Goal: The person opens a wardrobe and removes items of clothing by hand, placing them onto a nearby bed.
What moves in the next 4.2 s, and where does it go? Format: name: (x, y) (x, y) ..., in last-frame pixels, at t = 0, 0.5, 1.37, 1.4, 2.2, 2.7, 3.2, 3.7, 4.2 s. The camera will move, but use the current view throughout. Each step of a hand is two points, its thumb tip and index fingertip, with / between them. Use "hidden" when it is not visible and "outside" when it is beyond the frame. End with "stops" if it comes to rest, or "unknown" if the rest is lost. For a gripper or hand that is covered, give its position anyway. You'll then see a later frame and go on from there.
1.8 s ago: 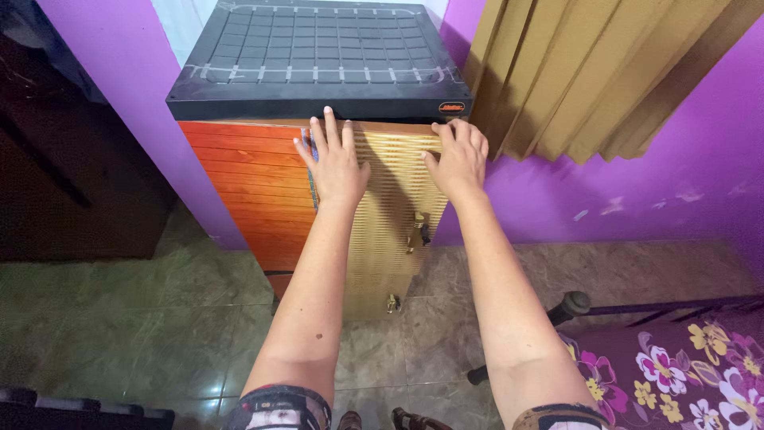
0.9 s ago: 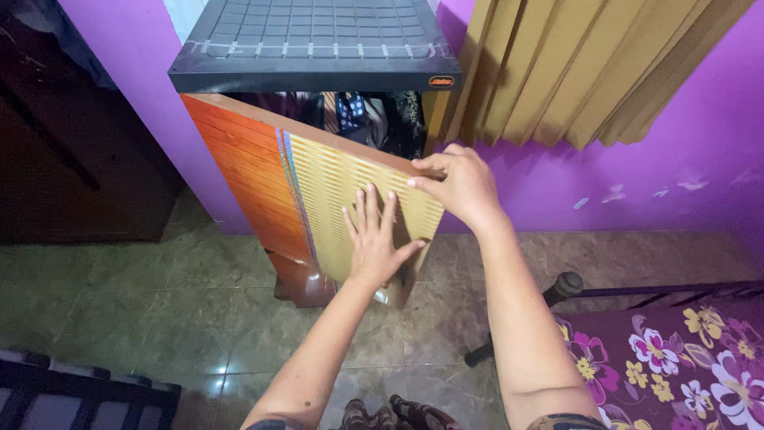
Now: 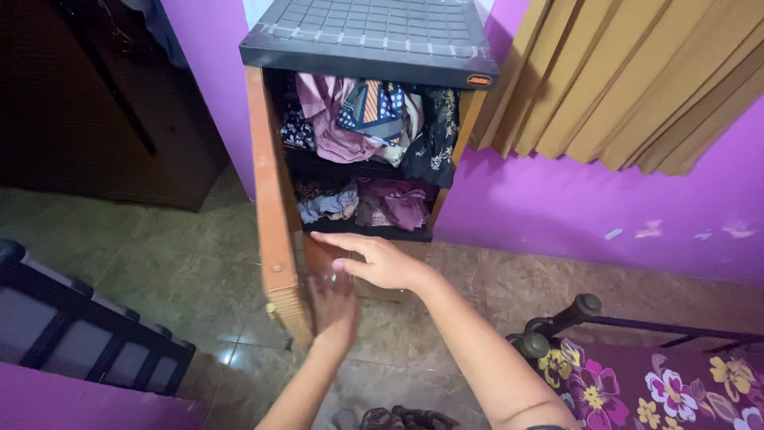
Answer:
orange and woven-pattern wardrobe door: (277, 221) (197, 229) (206, 193) stops
bundle of navy polka-dot, grey and black clothes: (394, 119) (394, 119) (394, 119) (394, 119) (394, 119) (420, 120) (430, 117) (429, 122) (444, 129)
left hand: (354, 303)/(353, 277) (260, 301)/(242, 289) (352, 236)/(340, 212) (359, 232)/(347, 206) (409, 152)/(385, 100) (404, 145)/(392, 117) (398, 137)/(398, 134) (408, 149)/(401, 131) (407, 135)/(404, 129)
right hand: (335, 266)/(318, 233) (379, 260)/(377, 240) (407, 222)/(412, 204) (407, 217)/(413, 200) (427, 155)/(450, 132) (427, 156)/(461, 131) (451, 128)/(453, 123) (444, 136)/(456, 129) (481, 153)/(487, 149)

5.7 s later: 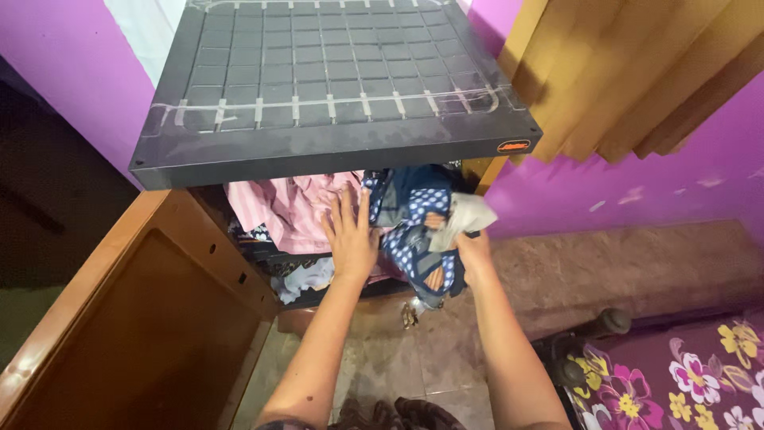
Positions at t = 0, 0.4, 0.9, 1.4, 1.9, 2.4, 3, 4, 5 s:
bundle of navy polka-dot, grey and black clothes: (424, 229) (407, 239) (393, 234) (431, 269) outside outside outside outside outside
left hand: (378, 231)/(363, 189) (375, 247)/(373, 217) (365, 233)/(359, 206) (417, 257)/(391, 211) (563, 375)/(557, 345) outside outside outside (601, 358)/(602, 332)
right hand: (454, 231)/(460, 212) (429, 236)/(436, 225) (411, 244)/(419, 234) (444, 288)/(458, 275) (618, 415)/(643, 409) outside outside outside (616, 355)/(620, 331)

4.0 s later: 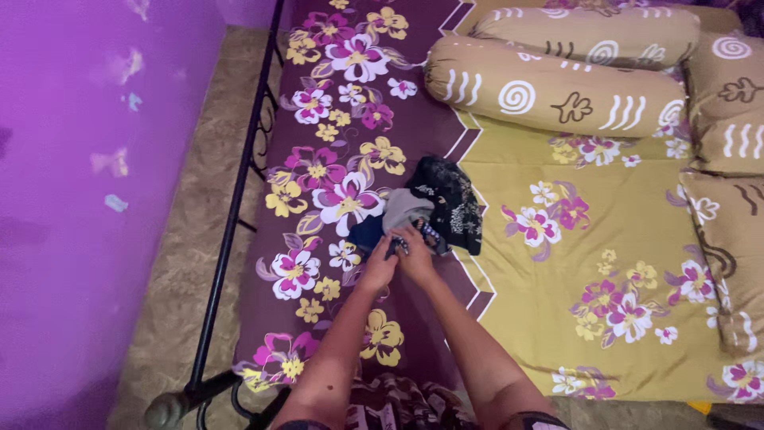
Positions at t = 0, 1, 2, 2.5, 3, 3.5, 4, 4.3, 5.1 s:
bundle of navy polka-dot, grey and black clothes: (420, 213) (399, 242) stops
left hand: (397, 253)/(388, 231) outside unknown
right hand: (397, 250)/(393, 230) outside outside outside outside outside outside outside outside

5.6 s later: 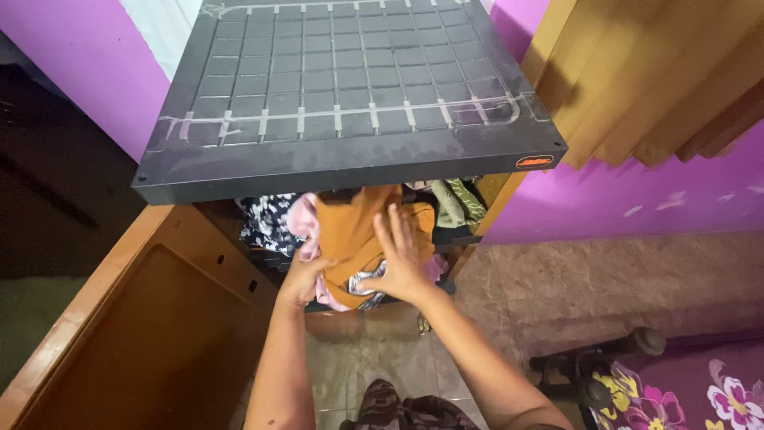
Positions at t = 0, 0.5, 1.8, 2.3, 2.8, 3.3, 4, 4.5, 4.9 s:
bundle of pink, orange and navy floral clothes: (358, 242) (351, 244) (362, 248) (365, 272) (406, 294) (559, 357) outside outside outside
left hand: (333, 262)/(334, 239) (335, 280)/(333, 274) (345, 249)/(326, 216) (350, 292)/(350, 267) (403, 317)/(414, 299) (533, 367)/(544, 357) outside outside outside
right hand: (360, 290)/(379, 215) (348, 289)/(360, 226) (407, 266)/(404, 246) (403, 289)/(404, 262) (451, 324)/(450, 288) (616, 417)/(624, 374) outside outside outside

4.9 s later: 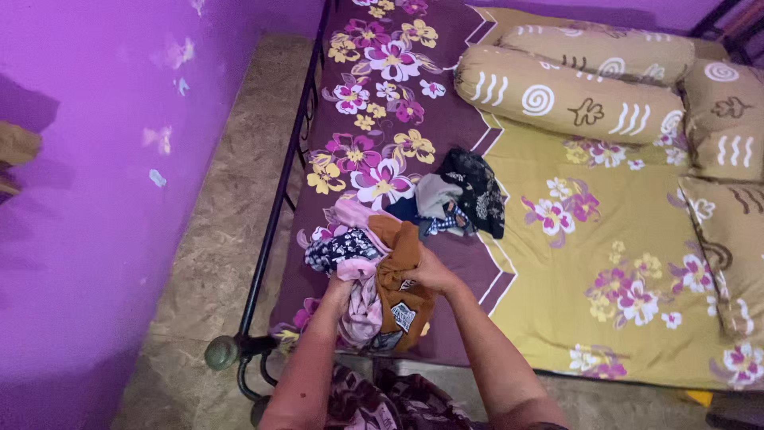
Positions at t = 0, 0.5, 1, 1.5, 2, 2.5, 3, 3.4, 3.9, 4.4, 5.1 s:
bundle of pink, orange and navy floral clothes: (372, 272) (376, 258) (402, 210) stops
left hand: (363, 264)/(366, 261) (380, 272)/(367, 250) (323, 300)/(317, 289) outside outside outside outside outside outside outside outside
right hand: (400, 277)/(400, 244) (391, 263)/(378, 251) (314, 298)/(297, 292) outside outside outside outside outside outside outside outside

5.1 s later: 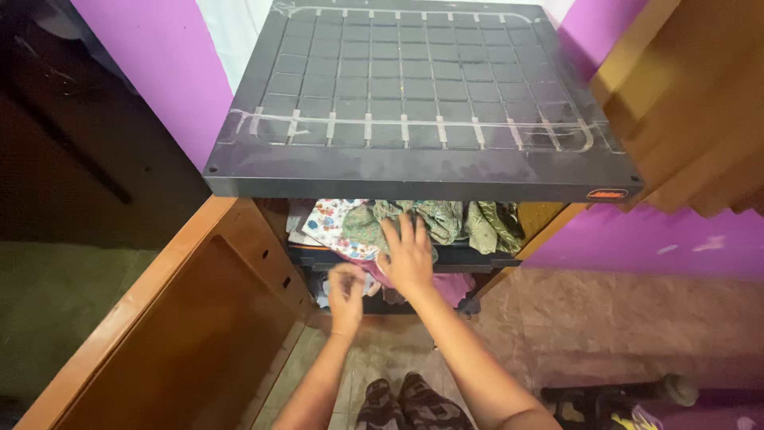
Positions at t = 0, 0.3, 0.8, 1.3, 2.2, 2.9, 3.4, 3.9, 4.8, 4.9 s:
bundle of green and white floral clothes: (376, 229) (383, 233) (396, 257) (405, 271) (537, 384) outside outside outside outside outside
left hand: (365, 274)/(357, 268) (360, 253)/(322, 236) (371, 284)/(372, 262) (360, 275)/(376, 269) (477, 365)/(499, 363) outside outside outside outside outside
right hand: (378, 253)/(383, 216) (399, 249)/(407, 225) (426, 283)/(432, 256) (429, 292)/(433, 271) (569, 401)/(570, 379) outside outside outside outside outside

